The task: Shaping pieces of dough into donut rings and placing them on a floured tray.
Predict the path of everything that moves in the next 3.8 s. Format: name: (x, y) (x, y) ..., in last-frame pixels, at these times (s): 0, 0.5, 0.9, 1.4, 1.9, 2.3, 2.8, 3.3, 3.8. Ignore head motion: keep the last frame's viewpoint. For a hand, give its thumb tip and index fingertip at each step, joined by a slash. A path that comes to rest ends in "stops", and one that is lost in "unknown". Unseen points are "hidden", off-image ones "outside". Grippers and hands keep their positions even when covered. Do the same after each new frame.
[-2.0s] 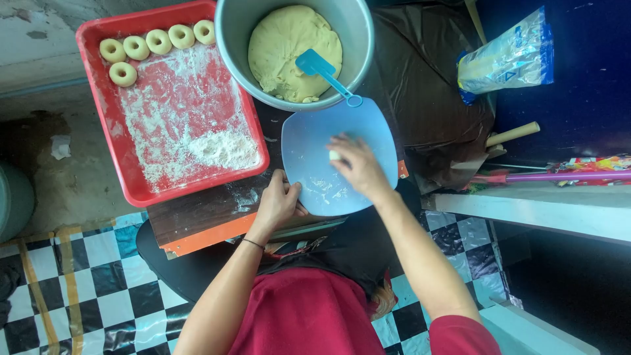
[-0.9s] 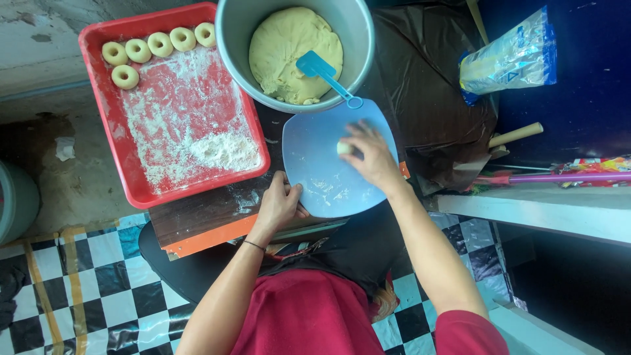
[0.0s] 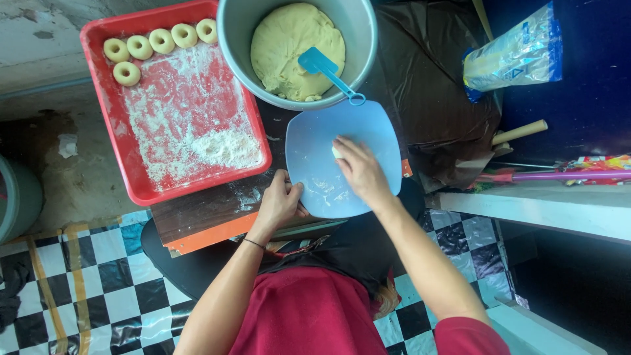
right hand: (335, 160)/(331, 142) (330, 168)/(325, 146) (321, 159)/(313, 141) (327, 158)/(317, 138) (334, 156)/(325, 138) (330, 159)/(323, 138) (333, 160)/(327, 138) (335, 157)/(340, 144) (332, 159)/(324, 146)

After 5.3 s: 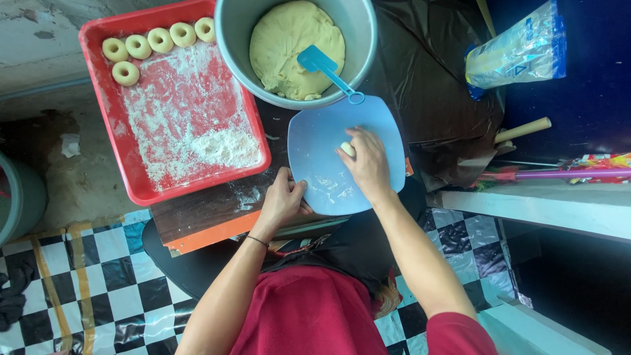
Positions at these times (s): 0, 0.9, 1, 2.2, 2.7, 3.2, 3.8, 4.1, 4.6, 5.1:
small dough ball: (348, 149) (339, 151) (345, 143) (341, 145) (343, 147) (345, 149) (346, 149) (339, 149) (337, 147) (330, 147)
right hand: (332, 151)/(350, 149) (336, 158)/(337, 143) (335, 146)/(346, 140) (334, 173)/(345, 144) (348, 170)/(350, 150) (361, 175)/(350, 147) (358, 172)/(354, 151) (349, 177)/(341, 150) (349, 170)/(342, 147) (348, 157)/(336, 132)

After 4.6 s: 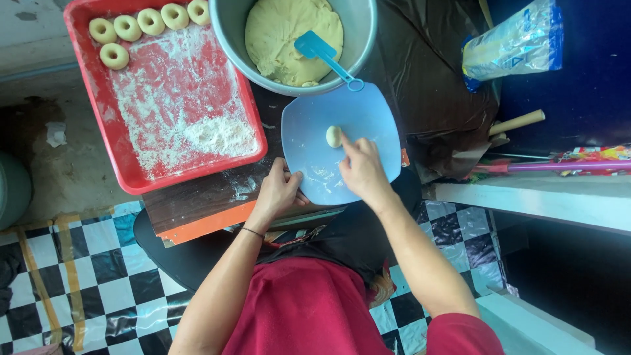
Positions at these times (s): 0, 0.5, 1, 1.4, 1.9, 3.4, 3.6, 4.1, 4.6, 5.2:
small dough ball: (334, 136) (327, 137) (327, 141) (328, 140) (328, 142) (327, 142) (327, 145) (326, 140) stops
right hand: (346, 160)/(339, 136) (346, 147)/(333, 121) (341, 168)/(327, 145) (341, 161)/(326, 138) (349, 151)/(337, 129) (344, 160)/(329, 139) (340, 172)/(327, 150) (342, 162)/(335, 141) (335, 158)/(325, 141) (343, 157)/(325, 141)

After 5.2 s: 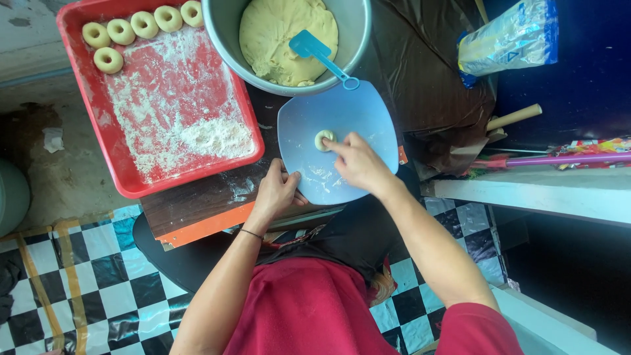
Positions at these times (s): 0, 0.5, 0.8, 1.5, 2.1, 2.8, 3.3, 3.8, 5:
small dough ball: (324, 140) (338, 131) (340, 131) (333, 134) (328, 136) (325, 136) (329, 138) (334, 139) hidden
right hand: (342, 158)/(324, 143) (337, 134)/(336, 119) (345, 144)/(340, 124) (315, 152)/(305, 134) (329, 143)/(321, 128) (326, 151)/(314, 135) (332, 147)/(324, 131) (332, 146)/(326, 127) (308, 146)/(300, 129)

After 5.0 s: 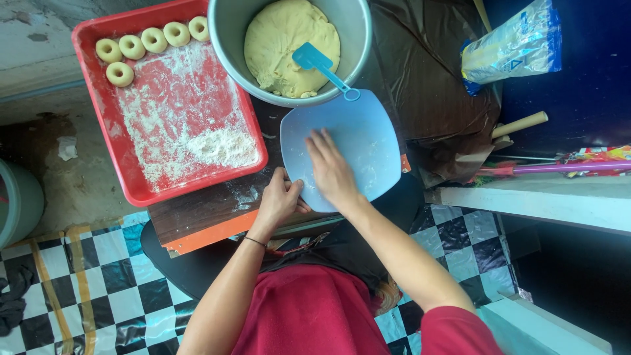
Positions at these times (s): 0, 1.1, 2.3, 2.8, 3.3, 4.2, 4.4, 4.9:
right hand: (312, 156)/(304, 139) (335, 156)/(327, 142) (324, 143)/(321, 126) (322, 149)/(317, 133) (325, 155)/(318, 142) (323, 154)/(317, 139) (340, 154)/(338, 139) (343, 141)/(342, 127)

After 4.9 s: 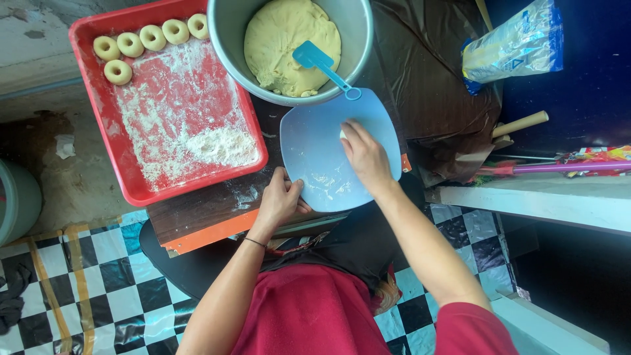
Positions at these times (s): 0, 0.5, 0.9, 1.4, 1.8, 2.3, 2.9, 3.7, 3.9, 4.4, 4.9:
small dough ball: (344, 134) (344, 133) (343, 132) (343, 133) (343, 133) hidden hidden (339, 137) (329, 144) (335, 146) (354, 174)
right hand: (342, 139)/(341, 124) (341, 135)/(337, 123) (343, 137)/(340, 124) (341, 133)/(338, 119) (340, 135)/(342, 122) (336, 132)/(337, 117) (329, 148)/(323, 133) (335, 141)/(337, 127) (325, 153)/(320, 142) (334, 156)/(325, 146) (371, 163)/(353, 155)

